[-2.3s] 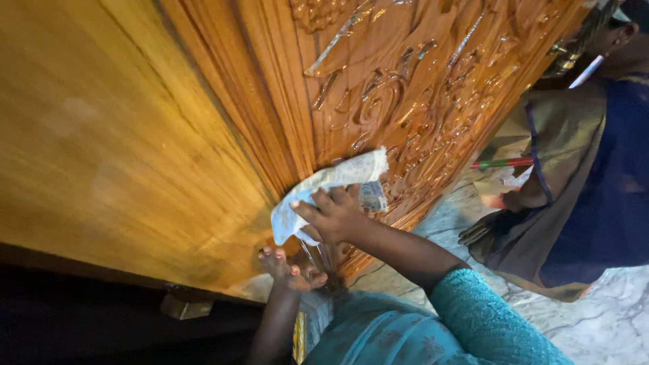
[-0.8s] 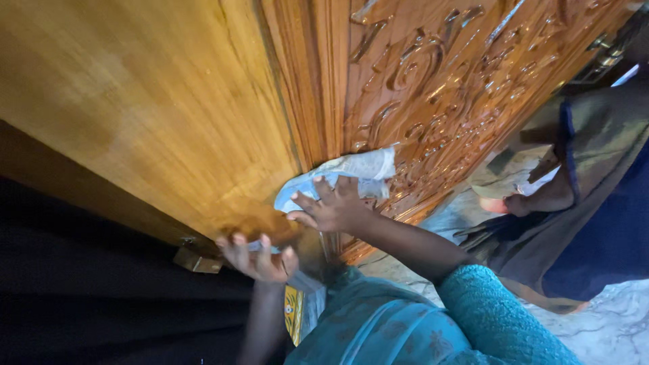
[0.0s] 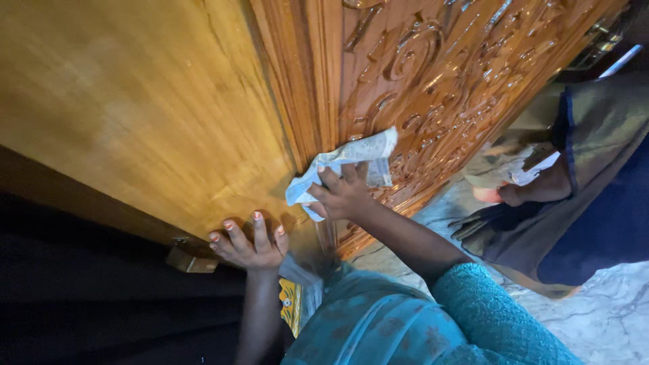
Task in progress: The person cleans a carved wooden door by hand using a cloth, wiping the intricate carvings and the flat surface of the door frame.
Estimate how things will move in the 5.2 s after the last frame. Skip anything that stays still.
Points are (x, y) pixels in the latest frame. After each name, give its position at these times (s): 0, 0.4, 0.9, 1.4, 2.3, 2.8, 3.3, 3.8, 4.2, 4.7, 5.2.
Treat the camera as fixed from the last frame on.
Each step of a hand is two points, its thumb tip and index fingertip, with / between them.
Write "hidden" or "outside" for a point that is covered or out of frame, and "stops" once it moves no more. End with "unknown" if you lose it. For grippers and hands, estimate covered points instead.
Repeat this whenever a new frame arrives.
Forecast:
blue and white patterned cloth: (342, 170) (336, 172) (318, 172) (309, 193) (327, 177) (306, 159) (197, 165) (274, 222) (217, 191) (157, 170) (195, 177)
left hand: (279, 228)/(256, 212) (280, 228)/(258, 212) (284, 255)/(247, 242) (282, 259)/(248, 230) (285, 246)/(243, 227) (275, 245)/(222, 240) (258, 255)/(200, 261) (222, 274)/(174, 273) (205, 269)/(159, 271) (193, 277)/(153, 284) (207, 264)/(165, 274)
right hand: (305, 203)/(308, 182) (304, 200)/(298, 184) (283, 201)/(268, 186) (289, 224)/(272, 210) (291, 202)/(289, 180) (265, 193)/(251, 164) (170, 221)/(115, 191) (259, 243)/(234, 240) (195, 234)/(149, 215) (152, 218)/(86, 178) (177, 223)/(120, 191)

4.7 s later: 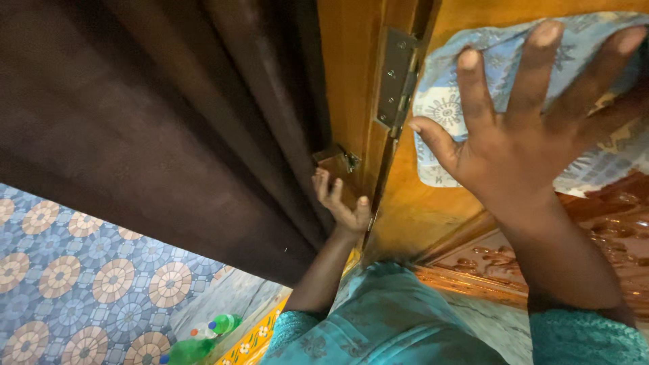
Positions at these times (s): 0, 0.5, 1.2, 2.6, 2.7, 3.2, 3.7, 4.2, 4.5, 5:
blue and white patterned cloth: (527, 101) (521, 128) (520, 131) (513, 134) (507, 140) (483, 185) outside (623, 198) (646, 184) outside
left hand: (361, 195)/(336, 176) (369, 192)/(350, 176) (372, 183)/(337, 162) (375, 188)/(349, 156) (377, 186)/(353, 153) (411, 194)/(398, 164) (485, 219)/(489, 195) (496, 203)/(500, 181) (484, 193)/(488, 173) (460, 198)/(450, 173)
right hand: (438, 133)/(471, 64) (431, 149)/(448, 92) (426, 152)/(444, 96) (426, 151)/(453, 105) (419, 149)/(453, 106) (433, 183)/(455, 161) (585, 143)/outside (533, 182)/(611, 159) (551, 173)/outside (583, 156)/outside

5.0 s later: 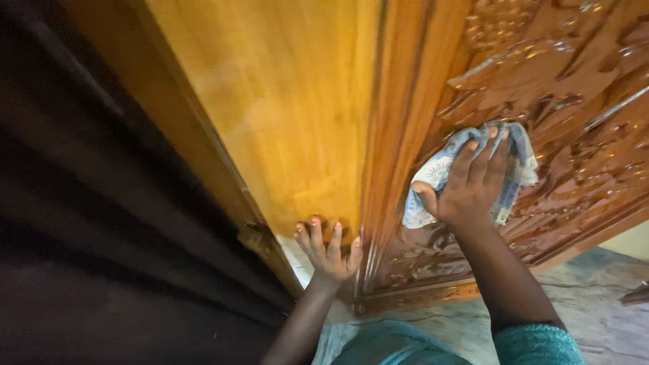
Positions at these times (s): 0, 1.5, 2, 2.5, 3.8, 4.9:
blue and white patterned cloth: (472, 170) (591, 160) outside outside (474, 169) (351, 204)
left hand: (357, 240)/(337, 223) (492, 220)/(494, 196) (483, 192)/(485, 169) (483, 197)/(483, 174) (387, 218)/(383, 203) (294, 260)/(265, 233)
right hand: (412, 186)/(472, 142) (528, 172)/(610, 127) (624, 141)/outside (627, 137)/outside (437, 177)/(459, 140) (311, 221)/(317, 189)

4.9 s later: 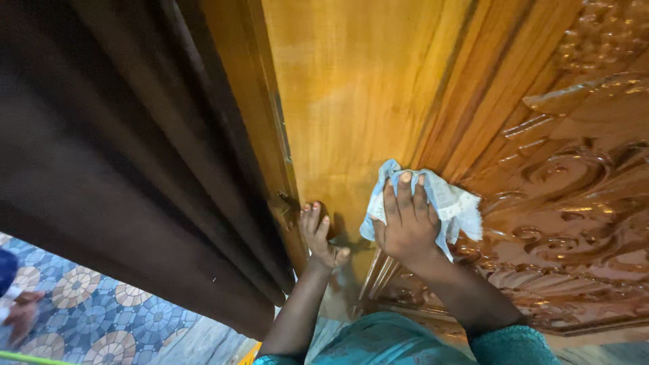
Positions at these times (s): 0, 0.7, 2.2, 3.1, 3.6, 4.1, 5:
blue and white patterned cloth: (421, 206) (365, 222) (540, 222) outside outside outside outside
left hand: (347, 249)/(325, 215) (351, 266)/(321, 221) (455, 274)/(459, 259) (545, 277)/(556, 257) (561, 275)/(575, 254) (546, 278)/(561, 261) (539, 273)/(555, 258)
right hand: (375, 214)/(389, 183) (342, 238)/(335, 214) (521, 226)/(544, 208) outside outside outside outside

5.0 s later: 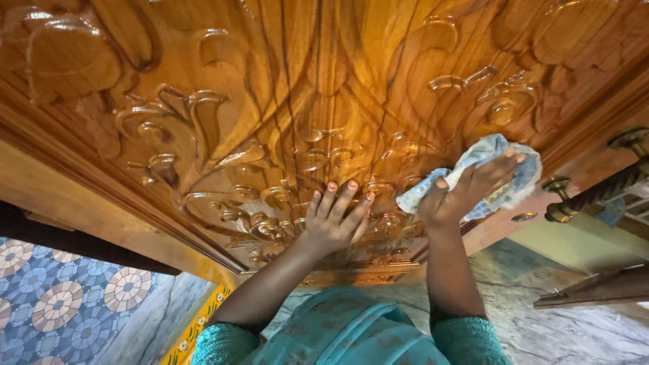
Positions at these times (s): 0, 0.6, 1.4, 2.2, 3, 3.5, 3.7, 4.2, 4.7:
blue and white patterned cloth: (477, 177) (411, 189) (327, 199) (217, 218) (185, 242) (167, 261) (157, 282) (187, 257) (177, 267)
left hand: (366, 210)/(370, 194) (346, 226)/(353, 207) (267, 238)/(265, 226) (177, 222)/(164, 200) (144, 228)/(129, 213) (144, 258)/(142, 233) (146, 263)/(146, 238) (167, 271)/(141, 250) (147, 262)/(142, 255)
right hand: (441, 181)/(478, 162) (372, 195)/(386, 175) (290, 212)/(296, 180) (210, 253)/(210, 220) (233, 202)/(227, 199) (211, 223)/(205, 216) (177, 283)/(175, 250) (214, 241)/(212, 236) (197, 238)/(195, 229)

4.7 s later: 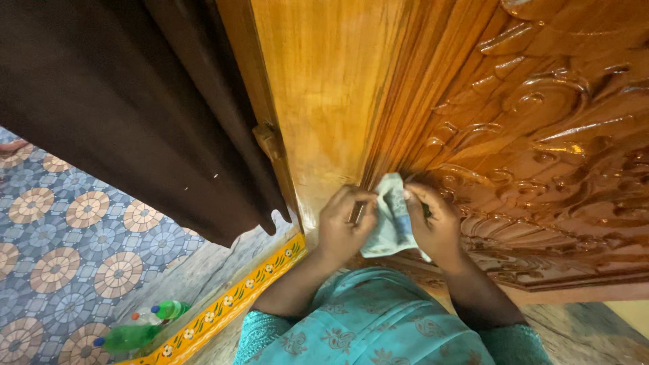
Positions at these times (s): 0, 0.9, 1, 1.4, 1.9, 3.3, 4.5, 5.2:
blue and white patterned cloth: (390, 218) (380, 197) (387, 208) (366, 204) (380, 209) (395, 171) (404, 157) (391, 186)
left hand: (373, 204)/(372, 196) (388, 227)/(381, 187) (373, 222)/(369, 191) (346, 182)/(343, 162) (363, 177)/(374, 162) (443, 203)/(453, 172) (452, 186)/(449, 148) (419, 205)/(417, 185)
right hand: (408, 197)/(406, 187) (414, 185)/(414, 181) (420, 186)/(423, 183) (399, 200)/(412, 172) (425, 171)/(433, 157) (484, 194)/(527, 177) (471, 201)/(493, 187) (494, 219)/(508, 210)

